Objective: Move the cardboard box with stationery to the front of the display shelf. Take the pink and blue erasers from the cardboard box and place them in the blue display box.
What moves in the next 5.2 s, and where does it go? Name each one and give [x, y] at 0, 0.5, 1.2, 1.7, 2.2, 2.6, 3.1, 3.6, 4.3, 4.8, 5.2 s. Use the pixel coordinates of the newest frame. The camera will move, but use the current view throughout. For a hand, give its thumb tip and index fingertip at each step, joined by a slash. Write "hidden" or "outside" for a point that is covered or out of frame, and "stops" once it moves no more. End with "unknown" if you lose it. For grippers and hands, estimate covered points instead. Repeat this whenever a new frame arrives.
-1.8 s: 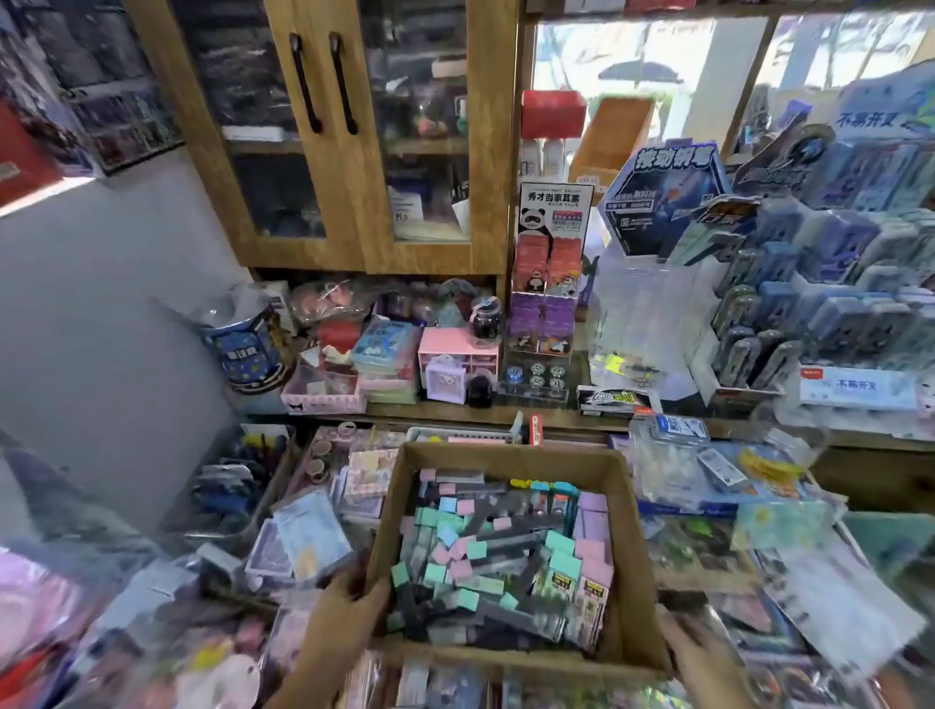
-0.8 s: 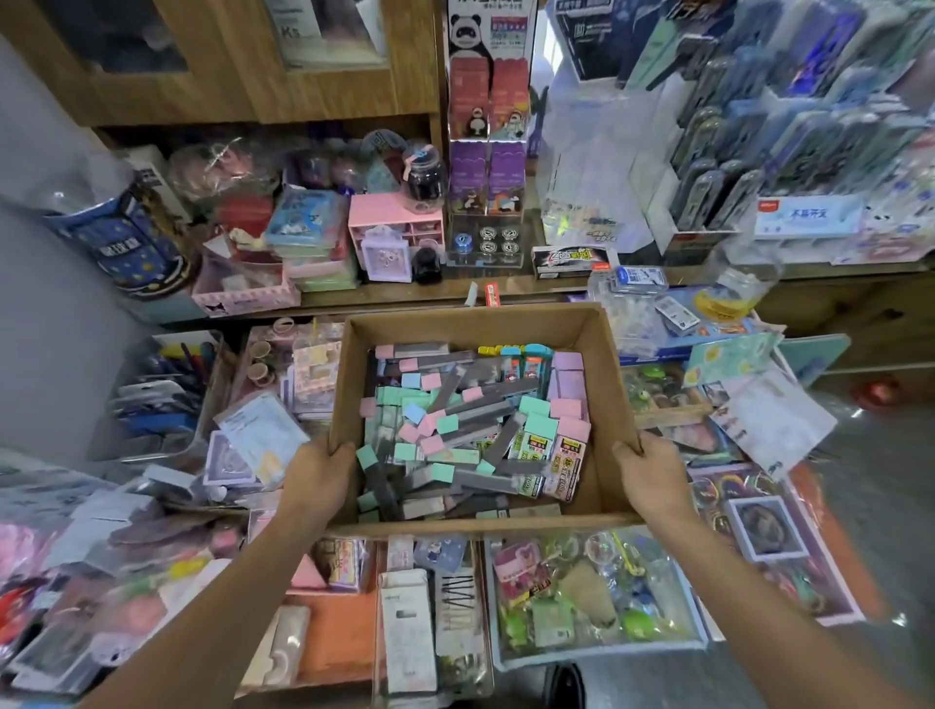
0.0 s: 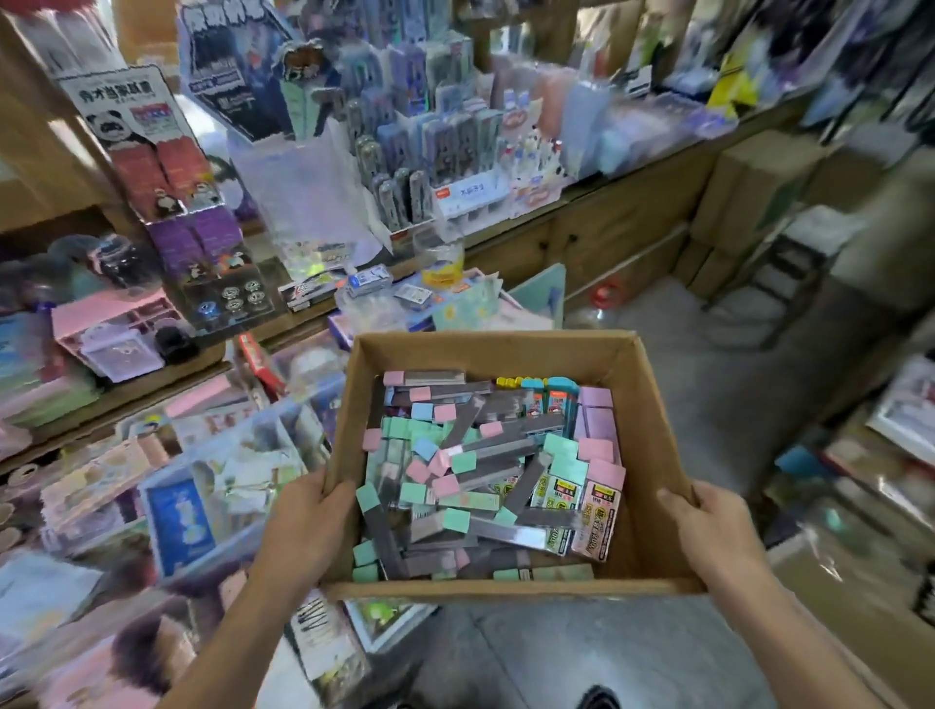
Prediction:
open cardboard box of stationery: [504, 465] [728, 460] [800, 326] [821, 262] [843, 208] [848, 168] [848, 143] [829, 130] [791, 144] [784, 154] [784, 159]
left hand: [349, 487]/[341, 515] [627, 443]/[624, 465] [715, 266]/[719, 279] [754, 205]/[765, 208] [788, 155]/[795, 158] [798, 119]/[801, 125] [810, 109]/[815, 114] [806, 108]/[815, 109] [801, 126]/[810, 129] [783, 140]/[793, 139] [779, 144]/[781, 142]
right hand: [659, 491]/[660, 517] outside outside outside outside outside outside [899, 94]/[905, 100] [841, 109]/[852, 114] [831, 117]/[831, 121] [823, 122]/[827, 123]

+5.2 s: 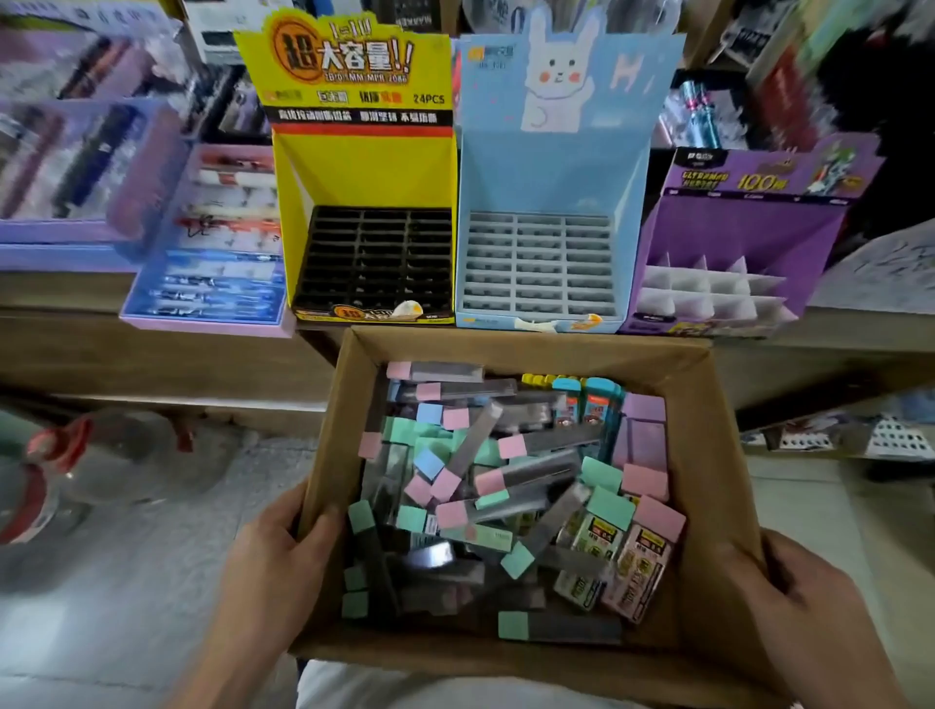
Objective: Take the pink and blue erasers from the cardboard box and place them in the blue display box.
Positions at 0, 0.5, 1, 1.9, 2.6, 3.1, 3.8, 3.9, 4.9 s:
open cardboard box of stationery: [529, 512] [528, 524] [540, 574] [517, 533] stops
slim pink-capped eraser case: hidden hidden hidden hidden hidden hidden [494, 433] [495, 430] [515, 367]
slim blue-capped eraser case: hidden hidden hidden hidden hidden hidden [502, 416] [505, 414] [530, 431]
left hand: [334, 504]/[349, 506] [343, 494]/[351, 518] [342, 491]/[355, 508] [468, 438]/[459, 379] [466, 452]/[447, 376] [472, 468]/[471, 383] [472, 464]/[484, 395] [463, 450]/[471, 386] [489, 407]/[507, 409]
right hand: [712, 539]/[716, 557] [712, 511]/[719, 547] [720, 508]/[721, 550] [494, 415]/[499, 371] [489, 430]/[485, 386] [496, 448]/[488, 391] [510, 446]/[505, 418] [512, 443]/[506, 419] [501, 406]/[480, 406]

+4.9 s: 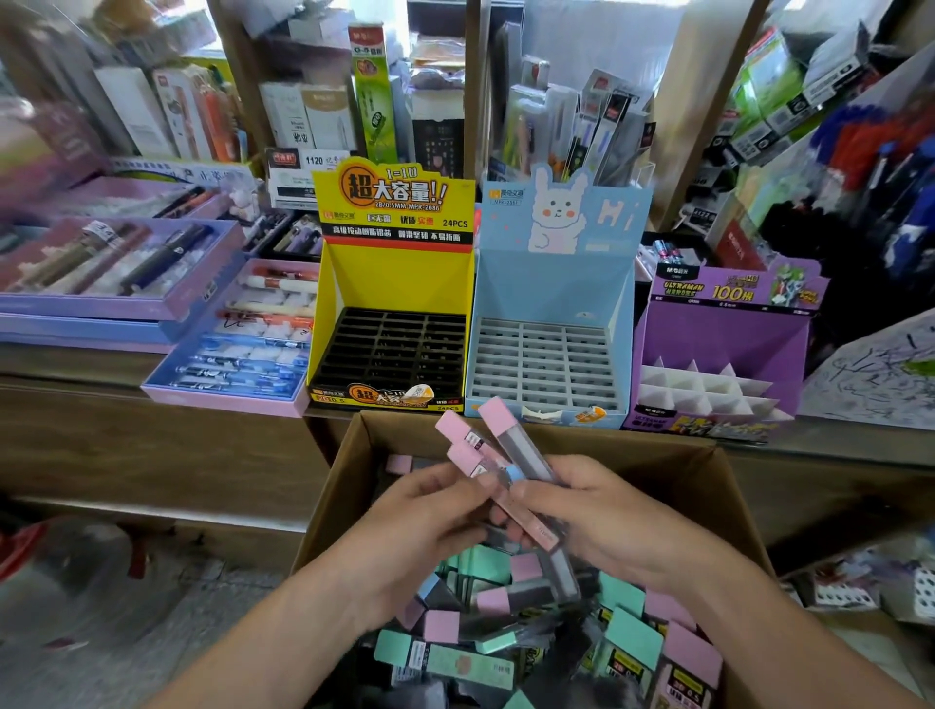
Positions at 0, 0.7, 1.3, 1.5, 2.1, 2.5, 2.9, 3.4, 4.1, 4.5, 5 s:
slim pink-capped eraser case: [522, 449] [544, 444] [551, 437] [542, 432] [553, 415] [528, 345] [518, 276] [499, 287] [489, 287] stops
slim blue-capped eraser case: [538, 519] [534, 525] [525, 502] [509, 483] [395, 450] [367, 438] [351, 433] [351, 426] [357, 427] [356, 433] [385, 399]
slim pink-capped eraser case: [501, 494] [457, 475] [478, 496] [475, 491] [386, 435] [368, 429] [366, 429] [367, 428] [371, 428] [380, 432] [381, 426]
slim pink-capped eraser case: [475, 447] [436, 433] [464, 438] [468, 435] [383, 379] [363, 378] [359, 379] [361, 377] [367, 378] [381, 377] [381, 378]
left hand: [496, 485]/[515, 491] [465, 451]/[485, 458] [502, 490]/[518, 469] [507, 501]/[516, 463] [419, 435]/[431, 438] [398, 425]/[407, 433] [395, 424]/[406, 427] [397, 424]/[407, 428] [401, 425]/[411, 428] [412, 426]/[423, 419] [420, 436]/[420, 441]
right hand: [507, 489]/[485, 490] [510, 476]/[497, 485] [511, 440]/[484, 440] [499, 446]/[475, 446] [557, 406]/[518, 408] [529, 354]/[522, 346] [518, 286]/[520, 287] [503, 295]/[500, 297] [504, 305]/[504, 298] [431, 390]/[427, 386] [461, 391]/[445, 372]

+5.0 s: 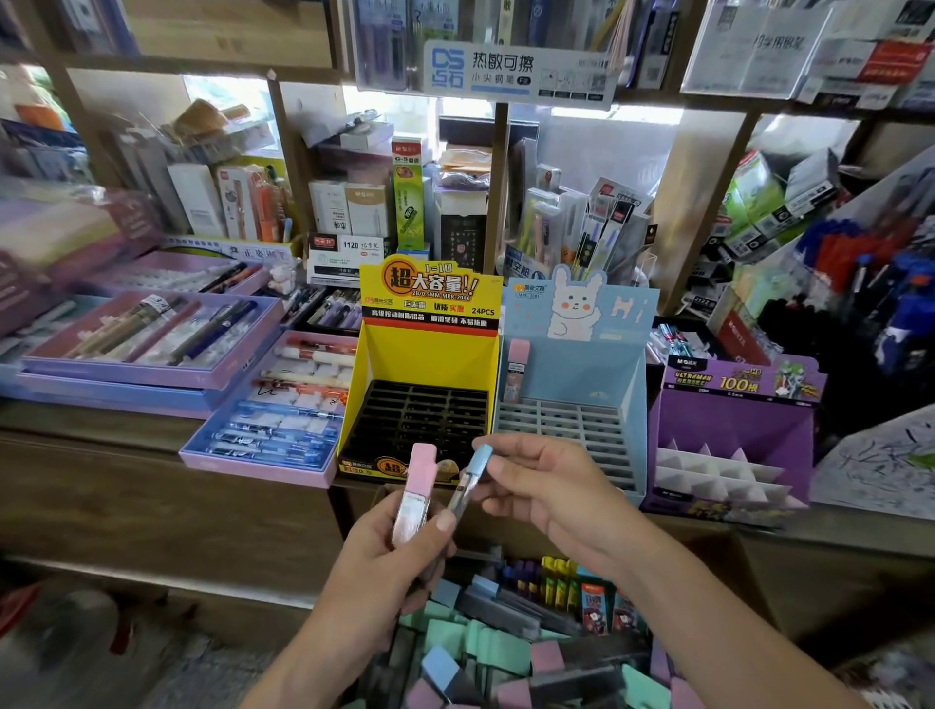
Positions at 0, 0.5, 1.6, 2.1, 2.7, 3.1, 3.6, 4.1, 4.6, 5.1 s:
slim blue-capped eraser case: [462, 494] [467, 504] [558, 375] stops
slim pink-capped eraser case: [413, 501] [410, 509] [412, 503] [421, 500] [438, 503] [517, 420] [543, 367] [537, 373] stops
slim pink-capped eraser case: [416, 455] [416, 456] [401, 467] [403, 478] [410, 489] [407, 505] [406, 505] [405, 505] [406, 506] [422, 501]
left hand: [452, 514]/[448, 518] [453, 508]/[449, 507] [417, 500]/[428, 514] [425, 495]/[430, 520] [442, 508]/[441, 521] [413, 492]/[437, 514] [412, 495]/[436, 514] [414, 494]/[436, 514] [415, 495]/[437, 514] [430, 487]/[451, 505]
right hand: [488, 469]/[473, 450] [492, 473]/[486, 474] [573, 363]/[562, 360] [572, 370]/[571, 368] [455, 473]/[454, 473] [542, 381]/[548, 376] [553, 340]/[557, 337] [542, 348]/[545, 345] [545, 342]/[541, 338] [585, 477]/[578, 465]

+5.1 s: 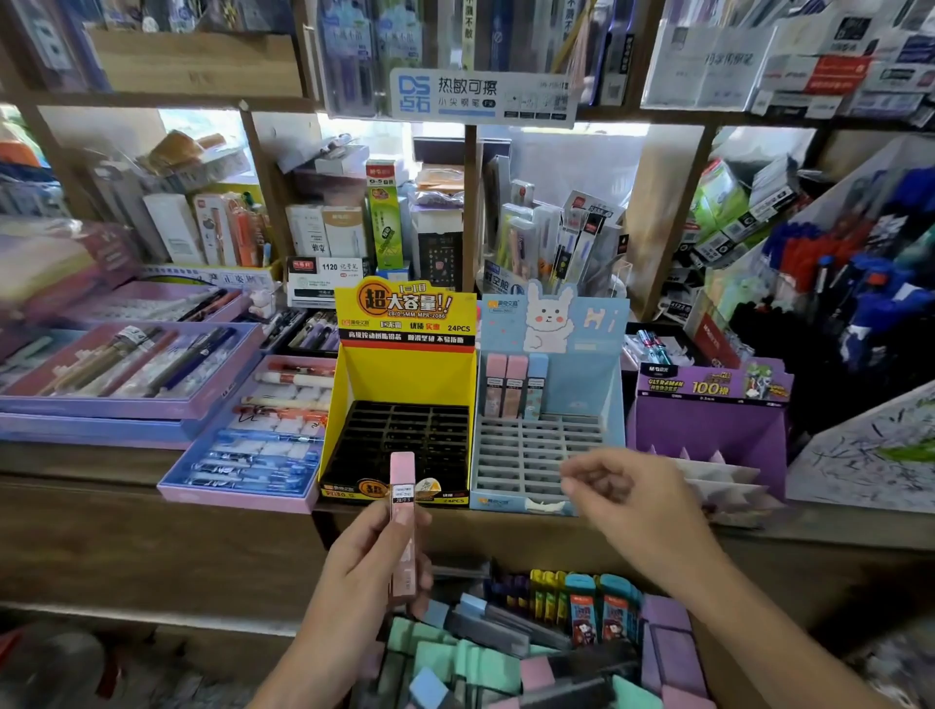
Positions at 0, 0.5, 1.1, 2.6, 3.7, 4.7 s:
slim pink-capped eraser case: [403, 522] [470, 433] [499, 384] [495, 392] stops
left hand: [409, 508]/[432, 525] [484, 432]/[488, 426] [503, 385]/[502, 373] [498, 369]/[499, 360] [480, 679]/[480, 610] [460, 652]/[455, 570]
right hand: [564, 489]/[556, 477] [598, 626]/[592, 615] [600, 620]/[593, 611] [605, 620]/[589, 602] [535, 698]/[513, 587] [524, 670]/[511, 576]

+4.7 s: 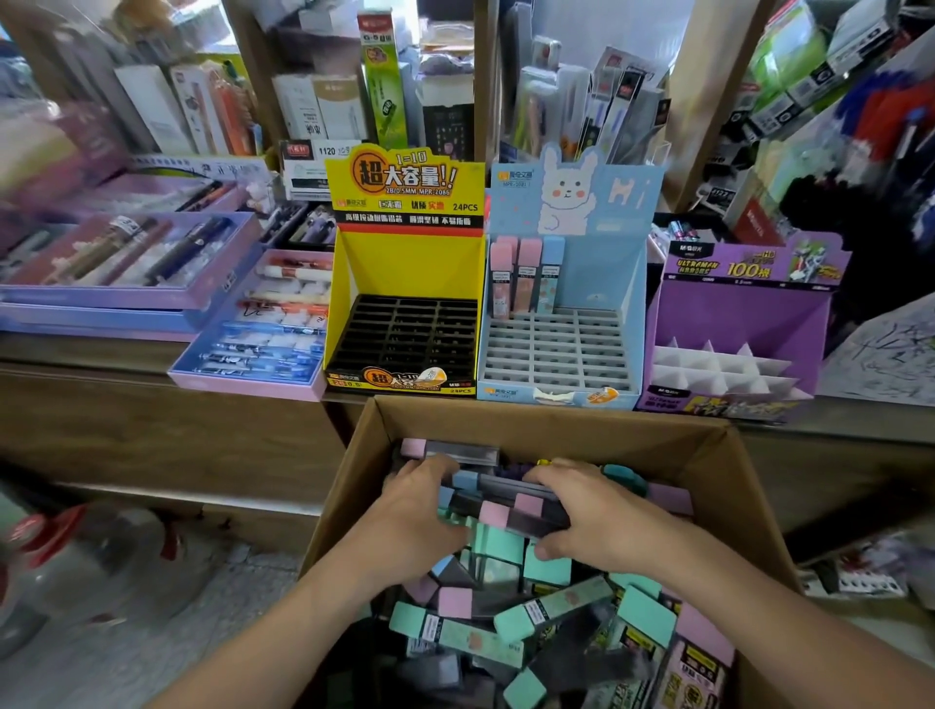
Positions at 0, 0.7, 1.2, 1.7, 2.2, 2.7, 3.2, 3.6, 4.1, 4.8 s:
slim pink-capped eraser case: [523, 522] [534, 490] [557, 455] [532, 497] [566, 460] [554, 430] [589, 372] [565, 323] [530, 264] [522, 278]
slim pink-capped eraser case: [541, 510] [563, 507] [582, 504] [543, 577] [541, 507] [513, 481] [443, 422] [427, 420] stops
slim blue-capped eraser case: [504, 488] [501, 472] [534, 443] [496, 484] [472, 502] [478, 476] [411, 437] [398, 444] [391, 446] [401, 446]
slim blue-capped eraser case: hidden [474, 481] [494, 467] [460, 463] [445, 467] [460, 462] [393, 415] [377, 417] [368, 416] [376, 416]
left hand: [466, 527]/[462, 457] [474, 481]/[455, 459] [475, 460]/[450, 491] [504, 434]/[522, 450] [487, 454]/[510, 457] [525, 463]/[526, 461] [448, 417]/[455, 416] [432, 414]/[441, 416] [427, 412]/[439, 413] [429, 431]/[434, 421]
right hand: [526, 544]/[518, 464] [524, 515]/[531, 501] [534, 486]/[535, 476] [493, 496]/[466, 478] [524, 456]/[501, 453] [514, 415]/[494, 409] [563, 353]/[543, 329] [561, 286]/[547, 289] [544, 255]/[542, 241] [533, 279]/[536, 271]

